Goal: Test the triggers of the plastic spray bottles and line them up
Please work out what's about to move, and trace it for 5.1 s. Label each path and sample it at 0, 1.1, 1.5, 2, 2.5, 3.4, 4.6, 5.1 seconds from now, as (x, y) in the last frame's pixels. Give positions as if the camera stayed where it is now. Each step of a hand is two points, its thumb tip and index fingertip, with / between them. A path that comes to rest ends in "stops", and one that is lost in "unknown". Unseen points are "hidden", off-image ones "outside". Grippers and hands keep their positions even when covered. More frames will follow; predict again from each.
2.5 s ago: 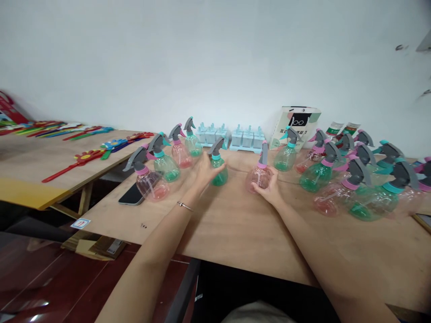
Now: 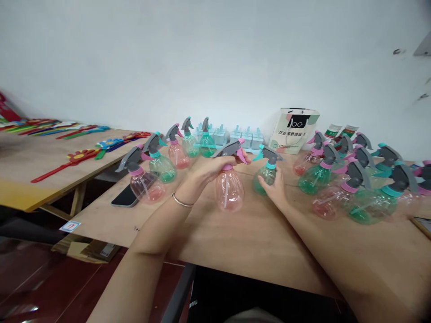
pink spray bottle: (229, 182) (230, 183) (231, 181) (204, 165) (197, 156) (197, 147) (199, 151) (199, 151)
green spray bottle with teal collar: (266, 174) (266, 176) (267, 176) (266, 176) (266, 176) (266, 176) (236, 185) (235, 189)
pink spray bottle: (337, 195) (337, 195) (337, 195) (337, 195) (337, 195) (337, 195) (330, 188) (275, 185)
left hand: (236, 162)/(243, 156) (232, 161)/(239, 158) (235, 162)/(239, 161) (209, 145)/(211, 143) (203, 150)/(194, 144) (209, 152)/(197, 144) (241, 160)/(244, 158) (232, 169)/(235, 167)
right hand: (259, 177)/(271, 166) (259, 179)/(271, 167) (259, 179)/(271, 167) (259, 179)/(272, 167) (259, 179)/(271, 168) (257, 179)/(270, 167) (315, 179)/(325, 179) (267, 185)/(275, 175)

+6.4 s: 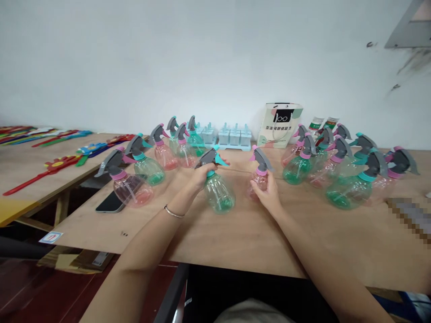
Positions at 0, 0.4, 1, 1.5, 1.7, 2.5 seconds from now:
green spray bottle with teal collar: (217, 185) (213, 185) (172, 167) (174, 163) stops
pink spray bottle: (259, 179) (260, 178) (259, 178) (260, 179) (260, 178) (223, 185)
left hand: (219, 167)/(223, 163) (216, 164)/(220, 164) (175, 148)/(169, 147) (176, 148)/(157, 140) unknown

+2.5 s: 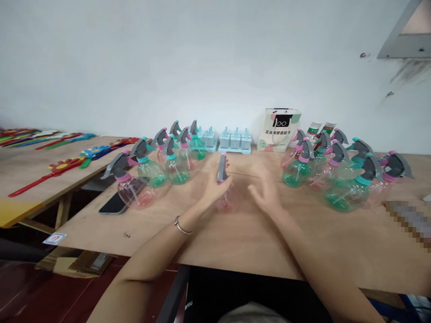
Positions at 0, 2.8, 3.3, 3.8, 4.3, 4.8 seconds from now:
pink spray bottle: (224, 187) (216, 190) (157, 187) (160, 181) stops
green spray bottle with pink collar: (298, 168) (256, 177) (257, 177) (256, 177) (255, 178) (242, 186)
left hand: (233, 174)/(229, 161) (215, 173)/(217, 170) (164, 167)/(157, 169) (169, 162)/(148, 158) (186, 168)/(167, 161) (255, 171)/(243, 161)
right hand: (254, 187)/(259, 168) (251, 185)/(262, 169) (251, 185)/(262, 169) (251, 185)/(262, 169) (246, 186)/(261, 172) (241, 198)/(250, 177)

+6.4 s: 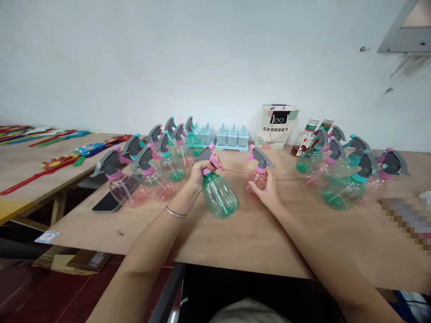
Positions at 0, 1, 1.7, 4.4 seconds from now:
green spray bottle with pink collar: (217, 188) (217, 187) (207, 175) (209, 139)
pink spray bottle: (257, 177) (258, 178) (257, 177) (225, 186)
left hand: (212, 168)/(216, 164) (215, 169)/(221, 161) (216, 164)/(207, 153) (228, 167)/(228, 160)
right hand: (250, 183)/(261, 168) (249, 182)/(260, 168) (249, 183)/(260, 168) (332, 168)/(357, 164)

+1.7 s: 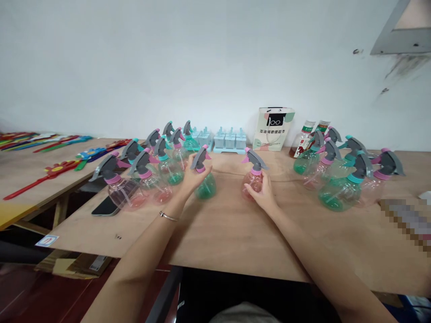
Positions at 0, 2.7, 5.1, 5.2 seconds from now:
green spray bottle with pink collar: (203, 178) (205, 142) stops
pink spray bottle: (253, 179) (219, 189) (216, 191) (208, 186)
green spray bottle with teal collar: (344, 188) (336, 184) (259, 184) (259, 184)
left hand: (212, 167)/(203, 156) (223, 169)/(224, 163) (213, 173)/(217, 171) (209, 169)/(214, 166)
right hand: (246, 185)/(256, 170) (328, 169)/(353, 164) (255, 183)/(262, 172) (255, 184)/(262, 171)

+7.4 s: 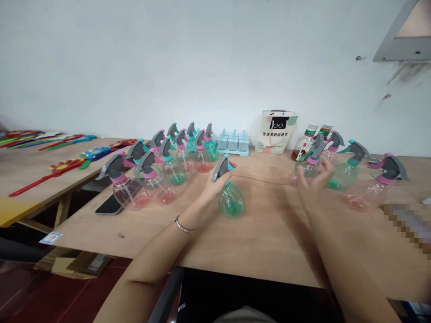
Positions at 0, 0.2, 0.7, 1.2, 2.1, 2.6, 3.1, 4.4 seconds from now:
green spray bottle with teal collar: (229, 192) (230, 193) (226, 195) (224, 200) (225, 198) (224, 197) (214, 192) (193, 169)
pink spray bottle: (306, 167) (307, 167) (269, 165) (262, 177) (264, 181) stops
left hand: (234, 172)/(235, 167) (230, 171)/(231, 167) (225, 170)/(227, 162) (225, 175)/(228, 172) (222, 175)/(225, 175) (220, 175)/(224, 172) (216, 170)/(218, 167) unknown

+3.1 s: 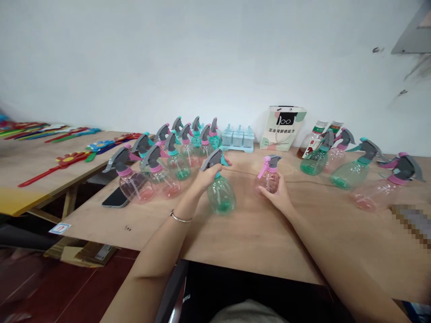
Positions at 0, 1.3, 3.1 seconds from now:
green spray bottle with teal collar: (220, 188) (199, 164) (199, 164)
pink spray bottle: (269, 179) (268, 179) (245, 195)
right hand: (258, 188)/(271, 170) (259, 188)/(270, 174) (309, 154)/(326, 147)

